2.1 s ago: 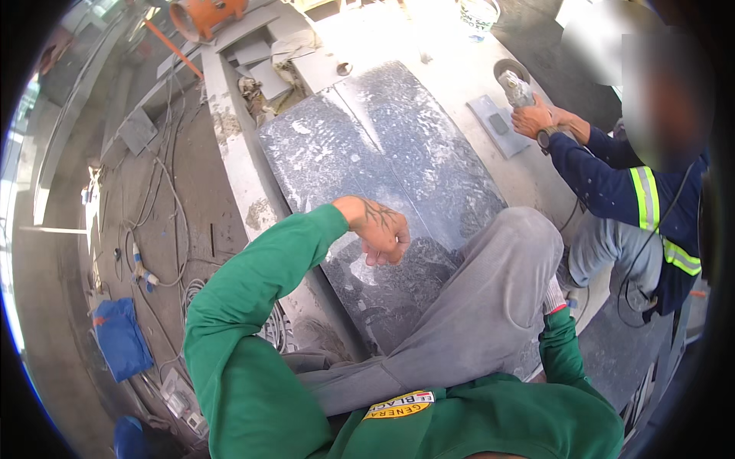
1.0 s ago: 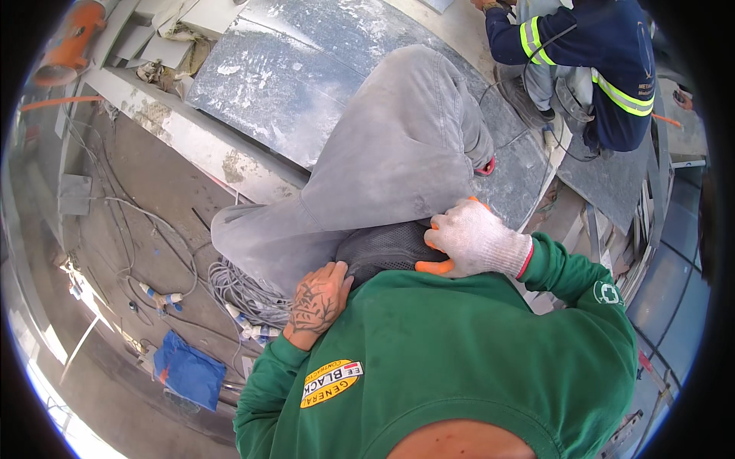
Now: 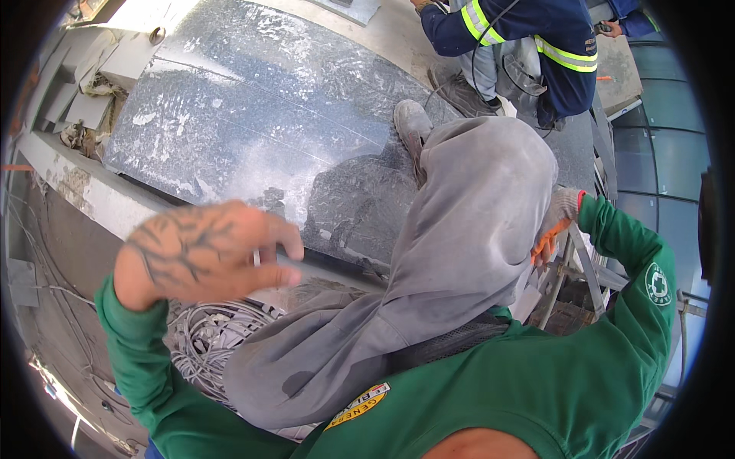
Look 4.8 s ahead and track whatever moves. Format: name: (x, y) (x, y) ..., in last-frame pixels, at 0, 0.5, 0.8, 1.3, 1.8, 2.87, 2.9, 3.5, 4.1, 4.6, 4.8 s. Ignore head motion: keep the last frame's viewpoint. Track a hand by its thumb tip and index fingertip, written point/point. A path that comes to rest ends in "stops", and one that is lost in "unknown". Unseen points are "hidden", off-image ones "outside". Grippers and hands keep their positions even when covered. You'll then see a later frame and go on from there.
white and orange work glove: (556, 220) (563, 139) (464, 125) (460, 145) (399, 124) (416, 104) (418, 105) (434, 148) (419, 144) (441, 136) (429, 139)
left hand: (294, 278)/(288, 257) (260, 132)/(244, 144) (279, 138)/(256, 145) (388, 231)/(390, 217) (351, 193)/(308, 180) (307, 224)/(306, 234) (311, 221)/(308, 233) (314, 211)/(315, 222) (300, 222)/(281, 233) (276, 269)/(259, 271) (234, 263)/(220, 265)
right hand: (527, 228)/(527, 234) (530, 140)/(529, 144) (445, 150)/(446, 152) (446, 151)/(452, 148) (395, 143)/(388, 131) (409, 133)/(387, 116) (411, 135)/(387, 117) (427, 180)/(407, 162) (418, 171)/(404, 156) (437, 162)/(422, 146) (428, 165)/(414, 149)

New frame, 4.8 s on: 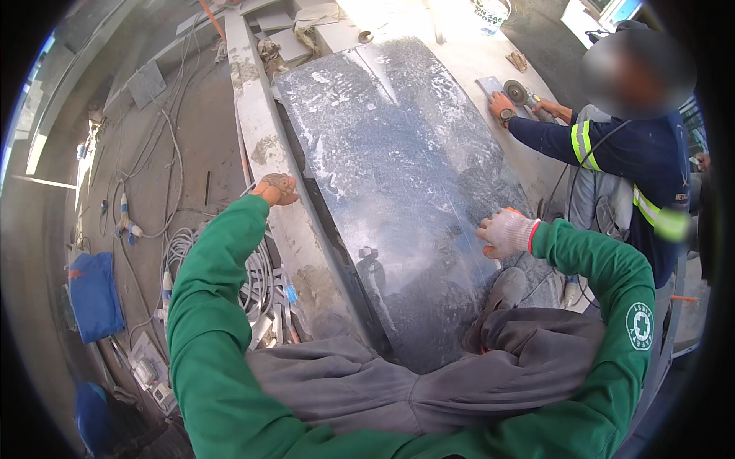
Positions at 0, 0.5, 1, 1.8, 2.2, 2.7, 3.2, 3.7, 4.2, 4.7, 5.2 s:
white and orange work glove: (505, 233) (510, 211) (493, 165) (461, 84) (446, 79) (468, 44) (479, 182) (487, 220) (489, 227) stops
left hand: (297, 198)/(287, 192) (294, 208)/(283, 203) (299, 196)/(291, 192) (404, 97)/(394, 88) (408, 91)/(397, 83) (306, 214)/(298, 207) (313, 230)/(301, 226) (307, 235)/(295, 231) (300, 242)/(289, 233) stops
right hand: (489, 252)/(489, 235) (494, 230)/(496, 215) (485, 199)/(491, 186) (447, 144)/(458, 142) (420, 127)/(433, 126) (414, 76)/(427, 79) (470, 201)/(464, 184) (474, 237)/(464, 212) (477, 242)/(473, 229) stops

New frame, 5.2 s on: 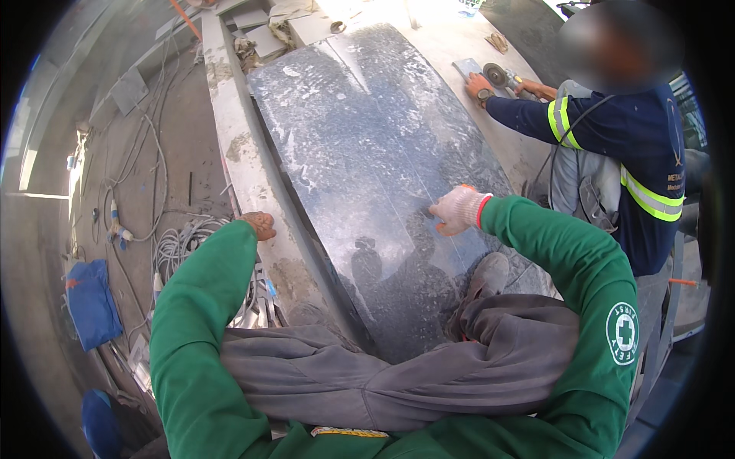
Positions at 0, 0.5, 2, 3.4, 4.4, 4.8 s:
white and orange work glove: (458, 210) (459, 210) (455, 212) (339, 227) (286, 182) (316, 64)
left hand: (275, 234)/(267, 225) (276, 234)/(268, 226) (275, 235)/(267, 229) (325, 185)/(324, 201) (267, 143)/(268, 155) (216, 134)/(232, 141)
right hand: (443, 229)/(440, 212) (443, 228)/(442, 213) (442, 230)/(439, 215) (336, 255)/(315, 224) (327, 215)/(331, 166) (302, 45)/(312, 52)

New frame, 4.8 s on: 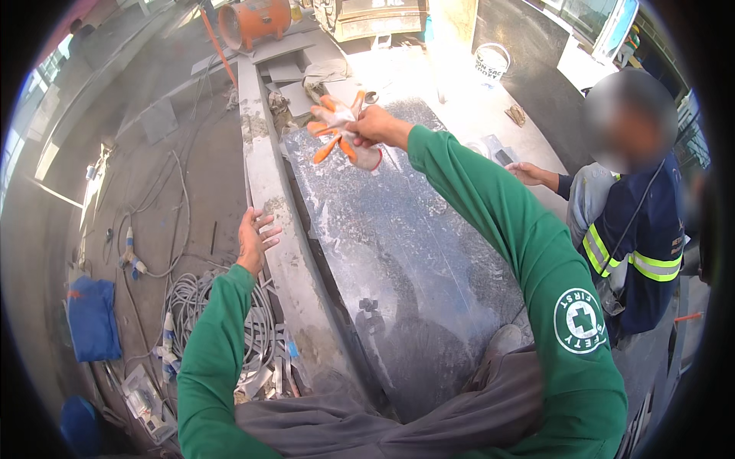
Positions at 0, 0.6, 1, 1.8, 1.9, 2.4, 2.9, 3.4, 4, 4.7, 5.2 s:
grey angle grinder with yellow label: (556, 167) (556, 167) (556, 167) (556, 167) (556, 167) (556, 167) (556, 167) (440, 183) (421, 199) (427, 231) (441, 252)
white and orange work glove: (346, 132) (355, 63) (355, 63) (355, 63) (355, 63) (355, 63) (355, 63) (355, 63) hidden hidden hidden
left hand: (251, 205)/(265, 211) (305, 248)/(309, 257) (332, 297)/(324, 298) (341, 300)/(333, 292) (347, 293)/(340, 284) (335, 301)/(328, 290) (445, 215)/(425, 217) (457, 182)/(443, 184) (405, 181)/(399, 175) (345, 195)/(351, 180) (425, 239)/(419, 241)
right hand: (344, 126)/(352, 133) (447, 195)/(447, 190) (445, 248)/(444, 242) (449, 260)/(447, 254) (446, 265)/(446, 258) (434, 287)/(434, 279) (477, 221)/(487, 210) (460, 215)/(466, 191) (458, 271)/(457, 259) (545, 329)/(550, 325) (440, 296)/(439, 271)

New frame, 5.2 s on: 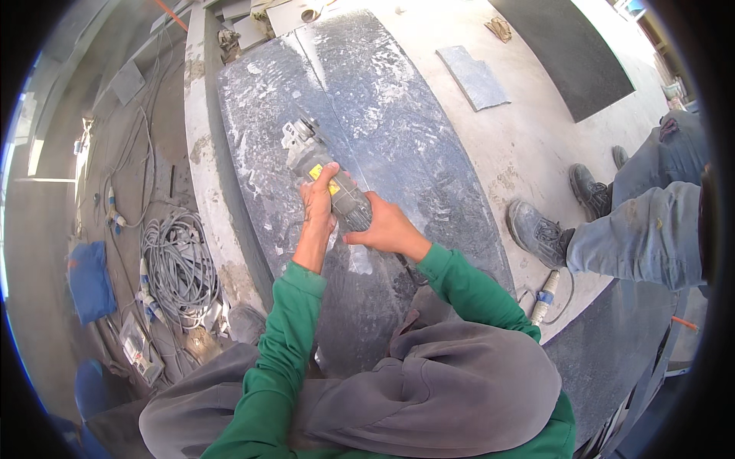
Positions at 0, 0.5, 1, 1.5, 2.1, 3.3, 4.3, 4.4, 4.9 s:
grey angle grinder with yellow label: (331, 180) (343, 152) (339, 158) (334, 159) (332, 157) (328, 151) (323, 147) (328, 151) (329, 154)
left hand: (334, 164)/(334, 166) (326, 135)/(346, 146) (344, 152)/(348, 160) (343, 152)/(349, 160) (345, 150)/(350, 156) (341, 141)/(350, 151) (336, 136)/(345, 147) (341, 142)/(350, 152) (341, 143)/(351, 153)
right hand: (348, 238)/(362, 205) (347, 212)/(347, 195) (345, 217)/(345, 203) (346, 215)/(346, 201) (345, 212)/(346, 199) (338, 200)/(340, 197) (334, 194)/(336, 192) (339, 202)/(340, 197) (340, 202)/(341, 199)

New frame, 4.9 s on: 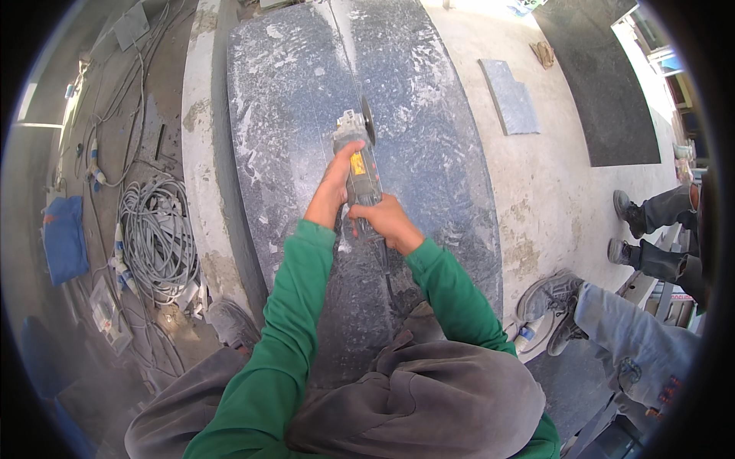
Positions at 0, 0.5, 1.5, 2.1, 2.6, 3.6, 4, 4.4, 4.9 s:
grey angle grinder with yellow label: (361, 168) (355, 152) (361, 170) (355, 157) (362, 171) (362, 180) (357, 157) (364, 174) (361, 175)
left hand: (361, 141)/(368, 153) (356, 126)/(363, 139) (363, 143)/(368, 154) (356, 130)/(365, 143) (363, 145)/(371, 156) (365, 154)/(370, 164) (358, 131)/(365, 143) (365, 148)/(372, 160) (363, 148)/(369, 159)
right hand: (351, 212)/(352, 207) (347, 193)/(347, 192) (352, 215)/(352, 210) (347, 199)/(348, 196) (352, 218)/(352, 211) (353, 229)/(354, 220) (348, 200)/(349, 197) (354, 219)/(355, 213) (352, 220)/(352, 216)

